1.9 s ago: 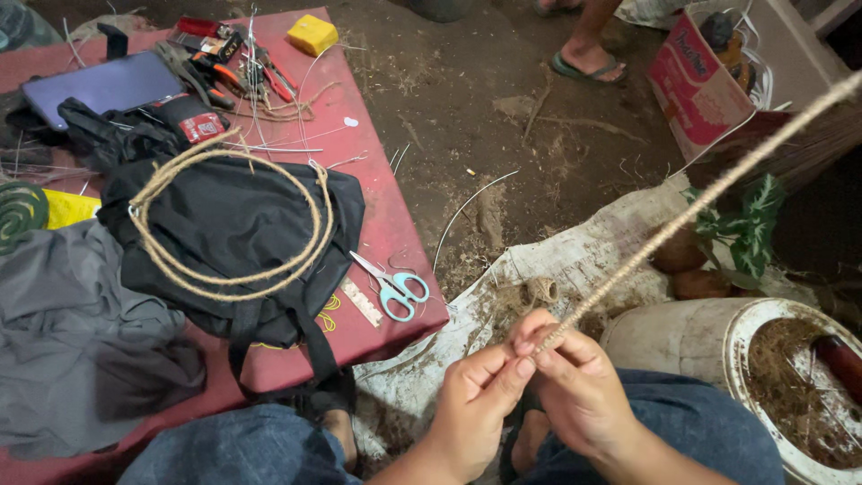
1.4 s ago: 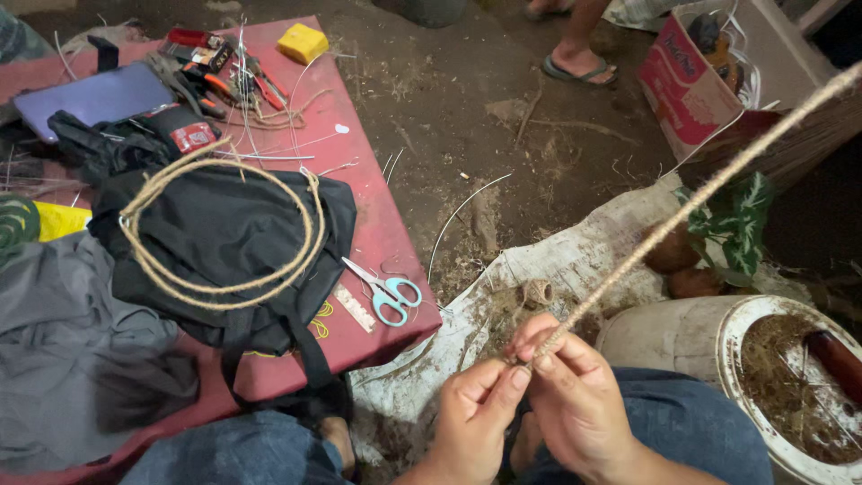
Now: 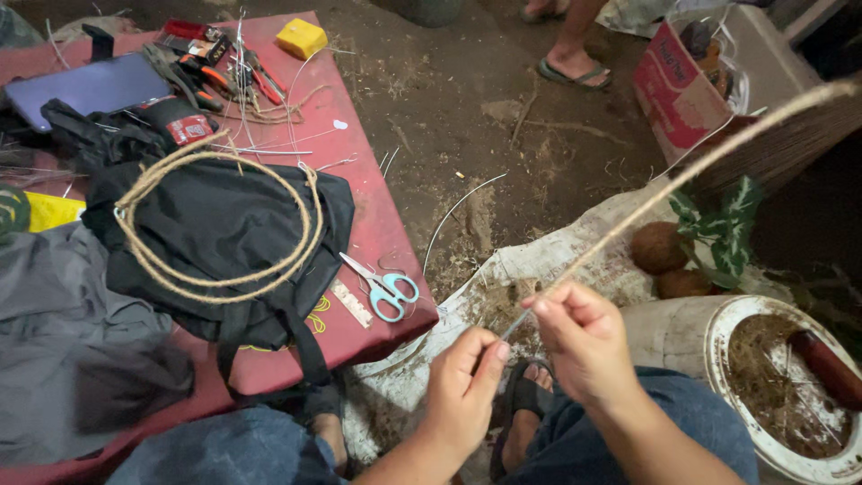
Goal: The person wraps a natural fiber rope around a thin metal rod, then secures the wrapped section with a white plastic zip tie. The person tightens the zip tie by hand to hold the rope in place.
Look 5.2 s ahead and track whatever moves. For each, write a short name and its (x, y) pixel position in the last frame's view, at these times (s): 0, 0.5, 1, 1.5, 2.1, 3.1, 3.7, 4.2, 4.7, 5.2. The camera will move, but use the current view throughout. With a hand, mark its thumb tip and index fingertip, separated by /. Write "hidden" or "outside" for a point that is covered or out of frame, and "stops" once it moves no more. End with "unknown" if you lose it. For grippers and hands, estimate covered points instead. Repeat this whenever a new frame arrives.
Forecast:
thin metal rod wrapped in fiber rope: (646, 206) (643, 209) (511, 171) (589, 200) (644, 206) (648, 206) (580, 200) (609, 211) (622, 198) (590, 193)
left hand: (501, 348)/(499, 364) (495, 342)/(487, 371) (501, 331)/(506, 357) (499, 341)/(494, 374) (498, 340)/(479, 380) (491, 329)/(471, 370) (488, 332)/(490, 362) (500, 354)/(498, 392) (512, 357)/(508, 394) (505, 355)/(499, 393)
right hand: (544, 307)/(538, 308) (539, 312)/(526, 307) (518, 294)/(527, 301) (530, 316)/(516, 316) (536, 323)/(524, 322) (525, 315)/(515, 314) (513, 311)/(515, 318) (523, 346)/(528, 355) (543, 336)/(535, 332) (537, 331)/(518, 336)

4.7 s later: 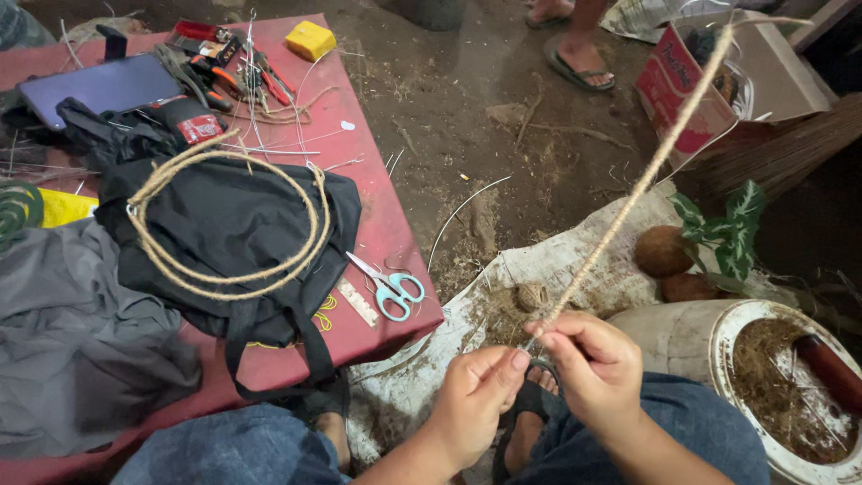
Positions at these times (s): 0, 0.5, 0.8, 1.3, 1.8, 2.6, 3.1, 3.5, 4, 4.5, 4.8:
thin metal rod wrapped in fiber rope: (632, 201) (599, 196) (628, 180) (541, 200) (653, 228) (632, 196) (634, 194) (638, 197) (625, 220) (630, 207) (502, 193)
left hand: (520, 356)/(515, 393) (513, 354)/(506, 392) (498, 337)/(497, 371) (502, 332)/(508, 352) (505, 343)/(492, 379) (509, 349)/(509, 381) (506, 345)/(503, 381) (499, 326)/(499, 351) (505, 333)/(501, 359) (496, 323)/(488, 352) (499, 328)/(506, 353)
right hand: (550, 336)/(543, 331) (543, 331)/(525, 337) (521, 328)/(513, 332) (508, 305)/(515, 315) (531, 332)/(517, 329) (532, 335)/(541, 337) (531, 346)/(526, 331) (516, 319)/(513, 322) (518, 316)/(517, 316) (515, 313)/(501, 313) (507, 309)/(513, 320)

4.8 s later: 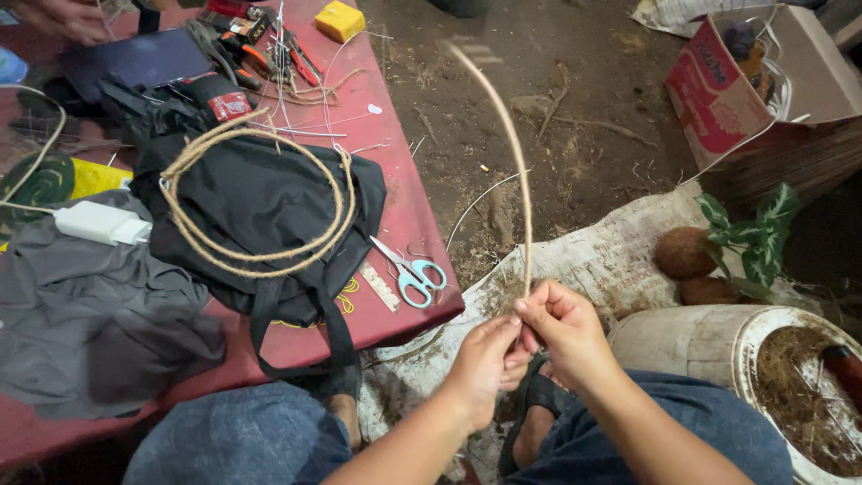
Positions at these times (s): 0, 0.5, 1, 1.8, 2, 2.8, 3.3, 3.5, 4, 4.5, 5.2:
thin metal rod wrapped in fiber rope: (524, 185) (580, 196) (622, 204) (589, 180) (633, 186) (585, 195) (595, 187) (572, 183) (548, 183) (566, 187) (586, 187)
left hand: (516, 321)/(522, 346) (516, 318)/(514, 350) (523, 324)/(529, 331) (526, 338)/(531, 358) (525, 339)/(528, 359) (519, 332)/(522, 365) (517, 332)/(521, 363) (514, 336)/(530, 328) (510, 326)/(518, 333) (512, 335)/(521, 358) (512, 337)/(521, 351)
right hand: (524, 303)/(530, 314) (535, 306)/(516, 302) (532, 312)/(539, 315) (544, 330)/(544, 327) (543, 329)/(530, 327) (538, 318)/(520, 312) (539, 324)/(514, 323) (528, 323)/(505, 323) (509, 305)/(512, 314) (537, 324)/(535, 319) (534, 330)/(541, 314)

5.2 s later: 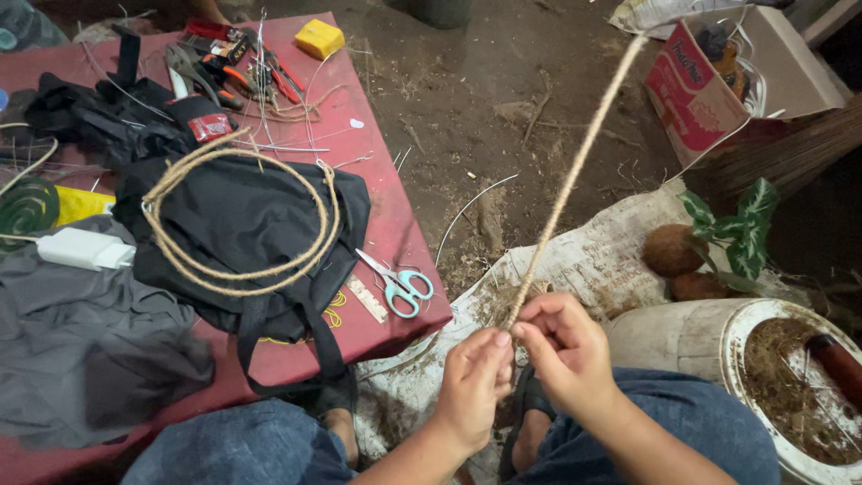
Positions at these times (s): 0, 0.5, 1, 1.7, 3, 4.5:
thin metal rod wrapped in fiber rope: (567, 189) (645, 199) (649, 202) (640, 200) (643, 194) (611, 186)
left hand: (501, 339)/(511, 352) (514, 347)/(524, 370) (517, 363)/(513, 368) (521, 363)/(515, 374) (500, 353)/(496, 385) (507, 334)/(499, 371)
right hand: (522, 331)/(529, 315) (533, 349)/(523, 343) (531, 366)/(523, 356) (540, 352)/(537, 345) (530, 342)/(516, 343) (530, 323)/(510, 319)

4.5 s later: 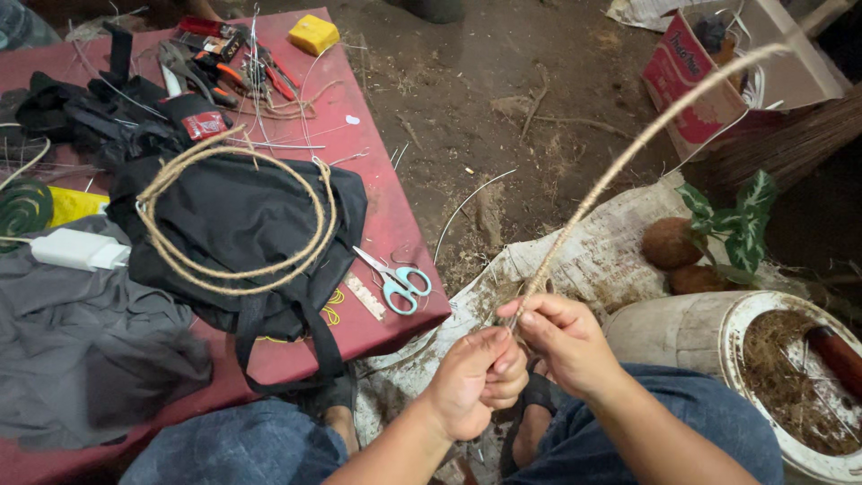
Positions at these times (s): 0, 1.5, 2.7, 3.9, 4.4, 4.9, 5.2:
thin metal rod wrapped in fiber rope: (606, 178) (561, 189) (585, 188) (649, 186) (577, 178) (614, 198) (567, 175)
left hand: (503, 328)/(496, 365) (498, 325)/(502, 349) (501, 345)/(508, 374) (509, 344)/(509, 374) (498, 325)/(508, 338) (497, 335)/(494, 366) (501, 341)/(512, 363)
right hand: (527, 317)/(507, 313) (520, 304)/(520, 308) (519, 351)/(525, 353) (529, 328)/(527, 330) (503, 305)/(518, 315) (521, 324)/(521, 330) (520, 331)/(521, 332)

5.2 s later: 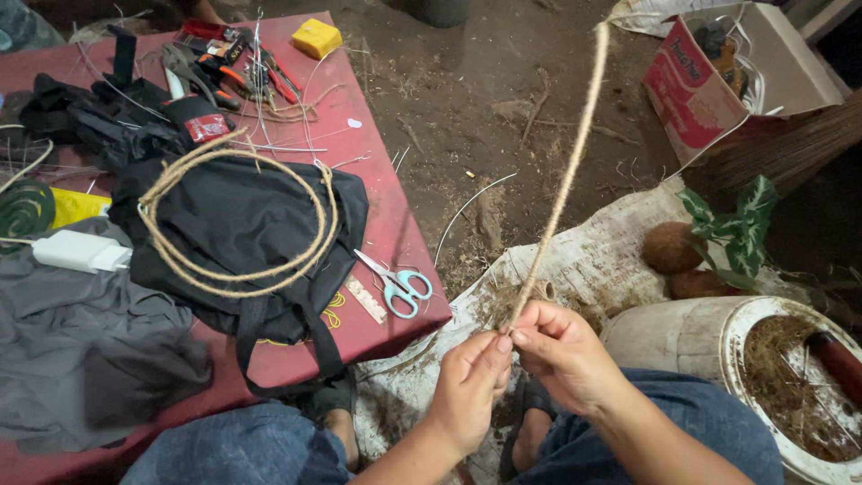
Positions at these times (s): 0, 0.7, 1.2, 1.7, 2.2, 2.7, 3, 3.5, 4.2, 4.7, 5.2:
thin metal rod wrapped in fiber rope: (568, 176) (589, 184) (634, 185) (629, 206) (519, 167) (647, 201) (660, 211) (485, 163) (554, 186) (591, 182) (601, 165)
left hand: (502, 343)/(513, 365) (504, 337)/(502, 368) (518, 355)/(519, 378) (499, 340)/(493, 339) (507, 336)/(506, 352) (514, 350)/(506, 383) (505, 341)/(494, 378) (503, 326)/(513, 352) (505, 339)/(510, 371) (508, 341)/(498, 377) (504, 329)/(497, 329)
right hand: (521, 333)/(523, 334) (529, 348)/(522, 337) (533, 341)/(526, 337) (520, 322)/(510, 323) (510, 320)/(517, 324) (540, 334)/(525, 333) (534, 334)/(521, 336) (512, 311)/(518, 319) (529, 342)/(530, 338) (527, 336)/(513, 334) (522, 303)/(512, 302)

